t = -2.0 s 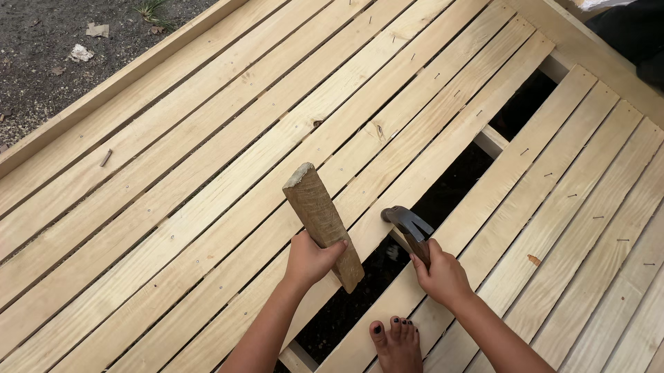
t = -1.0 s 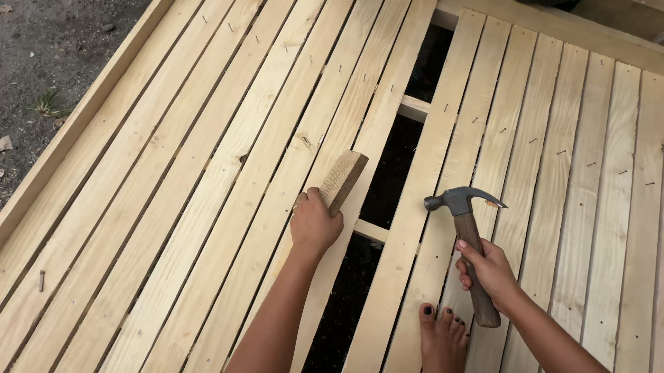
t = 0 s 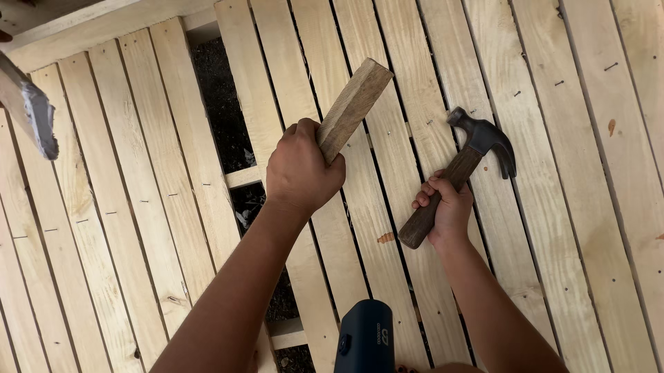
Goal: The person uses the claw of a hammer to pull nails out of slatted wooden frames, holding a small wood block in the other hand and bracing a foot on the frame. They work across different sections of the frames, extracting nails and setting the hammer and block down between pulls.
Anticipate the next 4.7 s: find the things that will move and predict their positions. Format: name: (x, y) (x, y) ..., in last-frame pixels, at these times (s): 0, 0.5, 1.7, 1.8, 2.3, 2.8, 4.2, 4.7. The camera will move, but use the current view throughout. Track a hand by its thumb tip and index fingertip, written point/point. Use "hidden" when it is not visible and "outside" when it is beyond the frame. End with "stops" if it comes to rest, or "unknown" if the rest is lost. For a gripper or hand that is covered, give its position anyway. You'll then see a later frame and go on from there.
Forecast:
claw hammer with wooden handle: (462, 168) (501, 172) (584, 136) (598, 154) (634, 253) (590, 234) outside outside
tapered wood block: (340, 124) (463, 79) (574, 56) (592, 41) outside outside (581, 40) (579, 38)
left hand: (333, 160)/(314, 140) (419, 95)/(417, 90) (611, 80)/(561, 75) (604, 70)/(581, 54) (559, 10)/outside (593, 1)/outside (581, 73)/(584, 24) (570, 80)/(575, 27)
right hand: (429, 180)/(435, 178) (480, 184)/(489, 182) (574, 149)/(587, 171) (593, 168)/(604, 192) (615, 253)/(611, 259) (563, 233)/(572, 236) outside outside

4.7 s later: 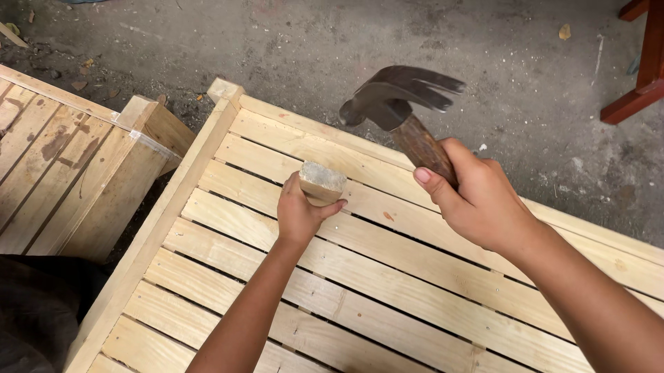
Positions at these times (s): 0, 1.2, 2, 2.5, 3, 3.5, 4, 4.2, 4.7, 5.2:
claw hammer with wooden handle: (413, 133) (436, 156) (389, 207) (406, 222) (404, 221) (384, 210) (445, 177) (382, 232) (381, 234) (371, 234)
tapered wood block: (322, 184) (334, 179) (302, 178) (292, 126) (278, 210) (297, 207) (301, 210) (304, 209) (306, 208) (298, 191)
left hand: (344, 204)/(313, 182) (334, 204)/(320, 173) (319, 201)/(316, 186) (303, 172)/(296, 142) (300, 234)/(291, 208) (305, 236)/(299, 213) (307, 234)/(304, 211) (308, 233)/(305, 211) (309, 234)/(306, 209) (306, 226)/(300, 204)
right hand: (423, 177)/(438, 171) (423, 200)/(435, 196) (386, 221)/(398, 226) (400, 228)/(402, 240) (397, 225)/(399, 237) (387, 251)/(388, 214) (426, 230)/(433, 210) (374, 252)/(388, 228) (375, 255)/(385, 237) (374, 253)/(391, 250)

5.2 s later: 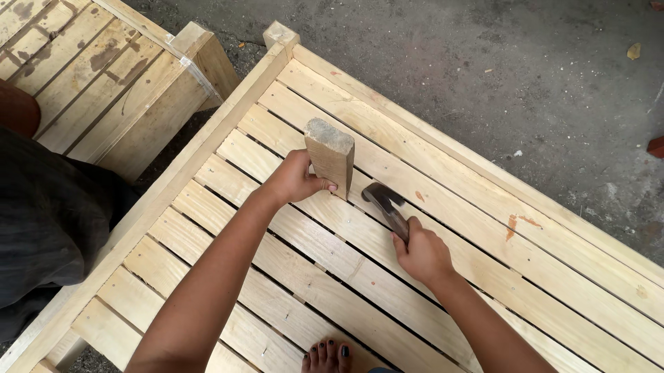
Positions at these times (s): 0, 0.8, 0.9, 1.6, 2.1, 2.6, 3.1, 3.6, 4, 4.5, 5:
claw hammer with wooden handle: (392, 213) (414, 190) (450, 183) (412, 191) (378, 233) (379, 230) (386, 212) (407, 159) (410, 164) (420, 160) (427, 156)
tapered wood block: (331, 155) (323, 202) (327, 196) (324, 200) (321, 205) (324, 207) (295, 200) (269, 208) (276, 202) (295, 216) (307, 215)
left hand: (333, 191)/(330, 169) (313, 222)/(317, 200) (316, 220)/(320, 197) (314, 220)/(323, 198) (315, 222)/(320, 199) (316, 222)/(321, 197) (310, 227)/(307, 202) (313, 214)/(270, 196) (317, 214)/(275, 193) (328, 217)/(290, 199) (334, 221)/(298, 206)
right hand: (392, 232)/(409, 232) (415, 220)/(418, 228) (434, 241)/(427, 229) (420, 237)/(438, 235) (383, 258)/(400, 254) (387, 252)/(403, 248) (398, 231)/(414, 226) (419, 180)/(435, 174) (417, 180)/(432, 170) (425, 175)/(440, 163) (427, 172)/(437, 162)

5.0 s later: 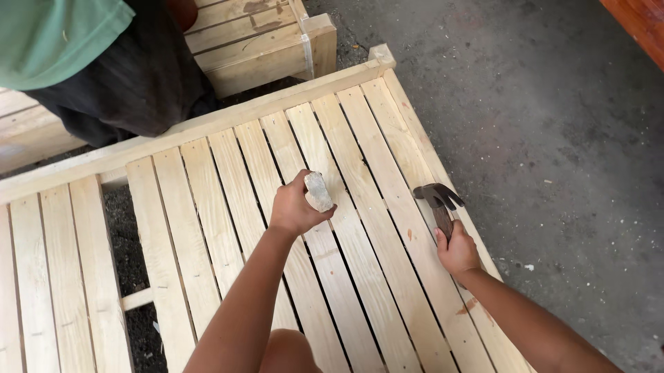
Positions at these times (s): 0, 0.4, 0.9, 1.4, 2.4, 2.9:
claw hammer with wooden handle: (442, 212) (441, 216) (437, 205) (441, 214) (375, 183) (357, 207)
tapered wood block: (319, 193) (310, 188) (279, 194) (272, 219) (278, 210) (240, 207)
left hand: (335, 210)/(316, 182) (330, 204)/(313, 179) (301, 206)/(287, 178) (296, 226)/(279, 199) (304, 221)/(283, 193) (268, 226)/(244, 197)
right hand: (433, 225)/(448, 223) (433, 227)/(443, 230) (430, 216)/(444, 214) (433, 220)/(439, 230) (373, 216)/(381, 212) (360, 236)/(369, 225)

